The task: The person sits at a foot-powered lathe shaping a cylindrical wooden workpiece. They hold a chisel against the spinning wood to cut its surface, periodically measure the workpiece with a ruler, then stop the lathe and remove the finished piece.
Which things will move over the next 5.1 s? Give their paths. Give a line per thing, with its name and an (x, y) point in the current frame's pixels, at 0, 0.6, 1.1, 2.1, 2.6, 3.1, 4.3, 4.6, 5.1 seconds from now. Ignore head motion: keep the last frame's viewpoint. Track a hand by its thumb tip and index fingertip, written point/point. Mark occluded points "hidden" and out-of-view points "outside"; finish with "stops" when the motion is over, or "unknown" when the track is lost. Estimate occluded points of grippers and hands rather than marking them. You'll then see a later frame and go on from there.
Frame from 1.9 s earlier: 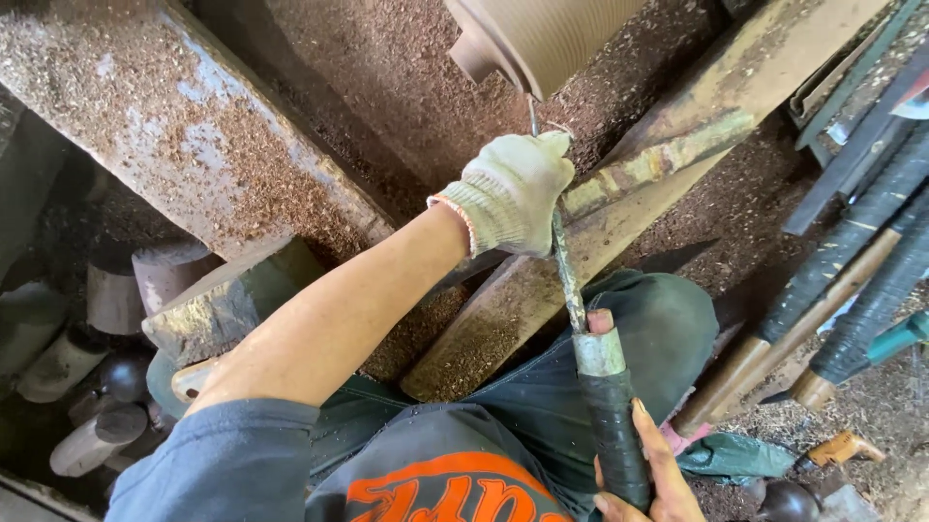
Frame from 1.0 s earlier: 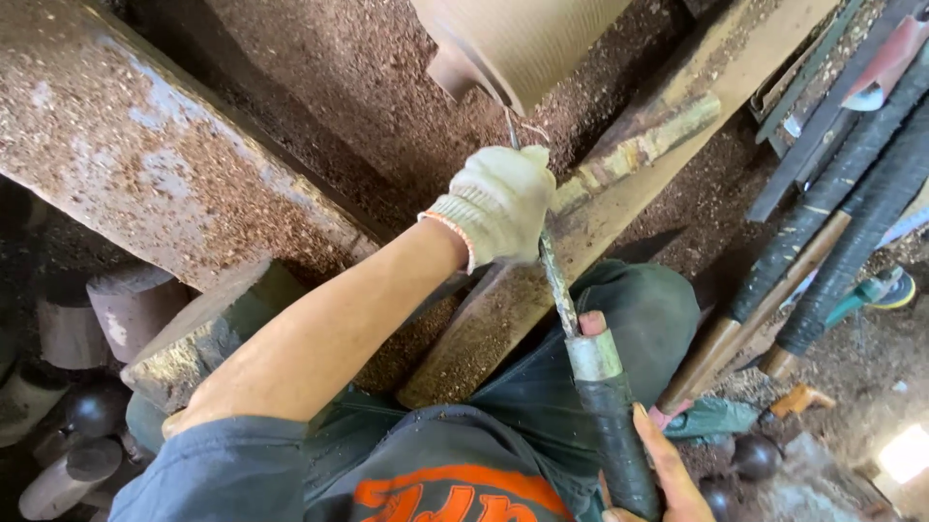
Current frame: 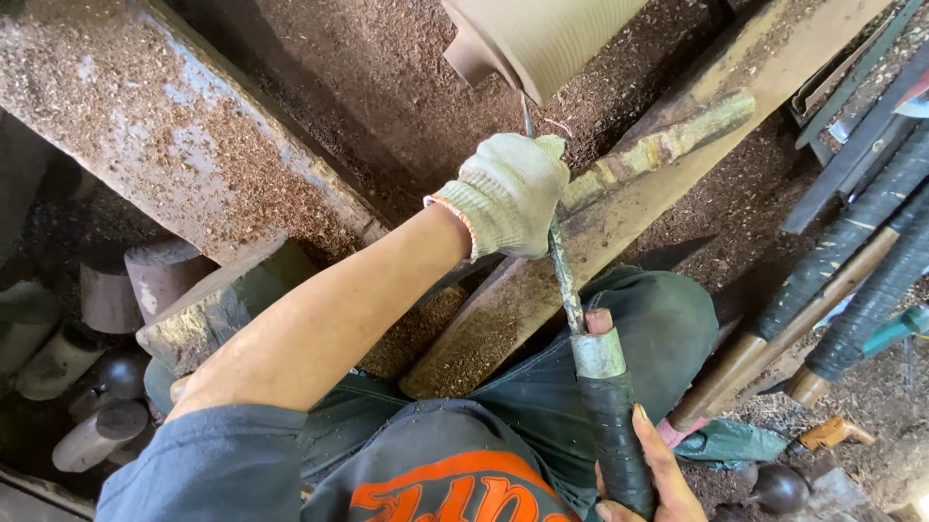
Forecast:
long chisel with black-wrapped handle: (598, 355) (601, 353) (602, 347) (606, 342) (606, 339) (606, 337) (608, 328) stops
right hand: (598, 505)/(635, 419) (603, 490)/(638, 411) (607, 496)/(641, 403) (612, 492)/(648, 399) (616, 487)/(650, 398) (612, 476)/(648, 393) (630, 473)/(657, 388) stops

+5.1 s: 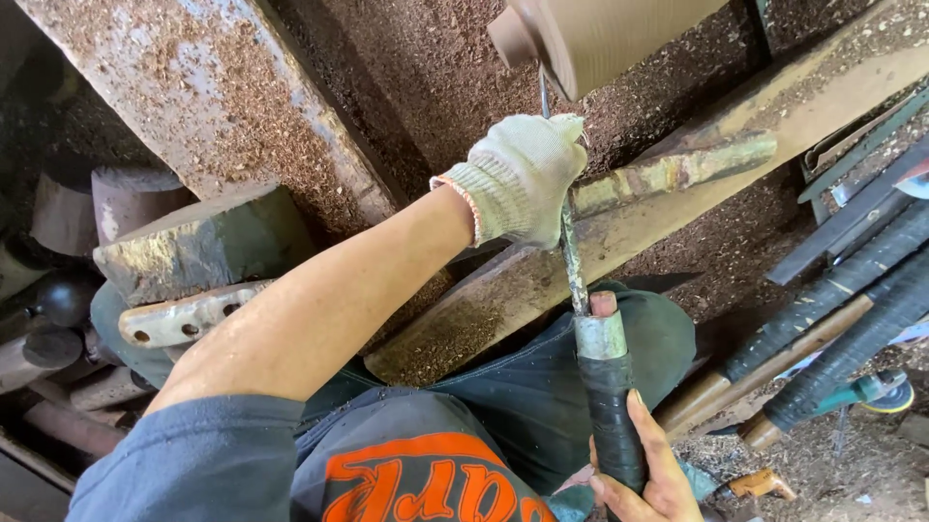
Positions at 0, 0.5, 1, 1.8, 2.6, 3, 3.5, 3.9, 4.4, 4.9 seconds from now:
long chisel with black-wrapped handle: (599, 336) (640, 372) (646, 336) (637, 332) (612, 339) (601, 339) (619, 336) (604, 338) (618, 336) (611, 336)
left hand: (541, 222)/(546, 184) (555, 202)/(587, 161) (569, 182)/(573, 147) (569, 180)/(564, 149) (581, 161)/(575, 134) (581, 155)/(577, 135) (580, 163)/(572, 130) (577, 168)/(575, 137) (571, 166)/(573, 143) (573, 171)/(567, 132)
right hand: (595, 486)/(633, 399) (704, 464)/(710, 415) (688, 497)/(704, 381) (670, 480)/(677, 384) (625, 487)/(648, 398) (610, 485)/(635, 399) (638, 486)/(654, 397) (614, 481)/(635, 397) (644, 484)/(658, 395) (627, 482)/(647, 397)

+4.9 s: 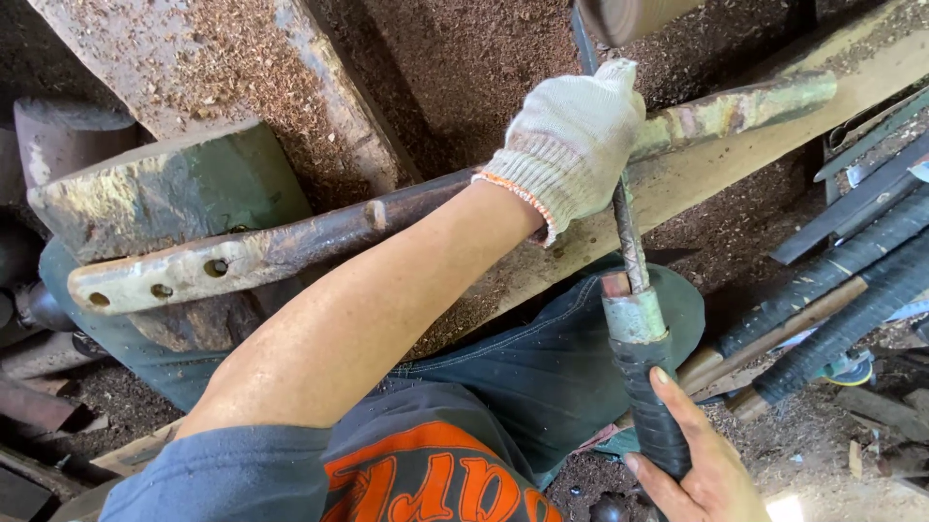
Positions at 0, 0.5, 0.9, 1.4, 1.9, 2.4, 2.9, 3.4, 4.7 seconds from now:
long chisel with black-wrapped handle: (634, 316) (632, 319) (651, 313) (659, 311) (641, 311) (617, 316) (656, 346) (644, 320) (641, 312)
left hand: (609, 138)/(607, 93) (606, 140)/(607, 99) (599, 155)/(598, 114) (596, 152)/(596, 124) (598, 153)/(598, 117) (602, 146)/(608, 95) (625, 107)/(601, 104) (578, 187)/(583, 138) (573, 180)/(571, 137)
right hand: (635, 460)/(660, 378) (630, 462)/(658, 380) (664, 458)/(685, 373) (678, 453)/(699, 370) (650, 455)/(677, 371) (613, 458)/(646, 375) (701, 434)/(671, 410) (644, 493)/(657, 381) (638, 477)/(664, 372)

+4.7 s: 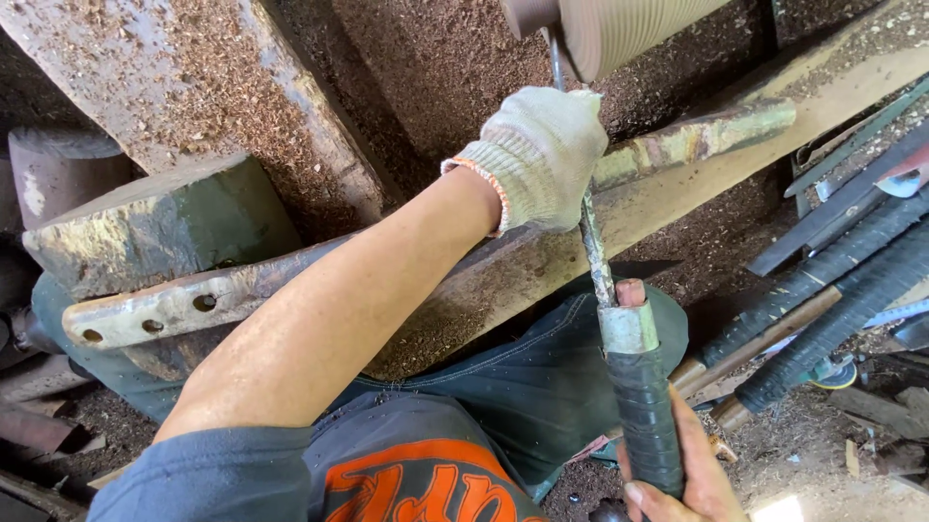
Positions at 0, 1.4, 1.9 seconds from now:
long chisel with black-wrapped handle: (629, 329) (821, 364) outside
left hand: (557, 203)/(554, 161) outside outside
right hand: (631, 491)/(656, 385) (769, 462)/(806, 391) outside

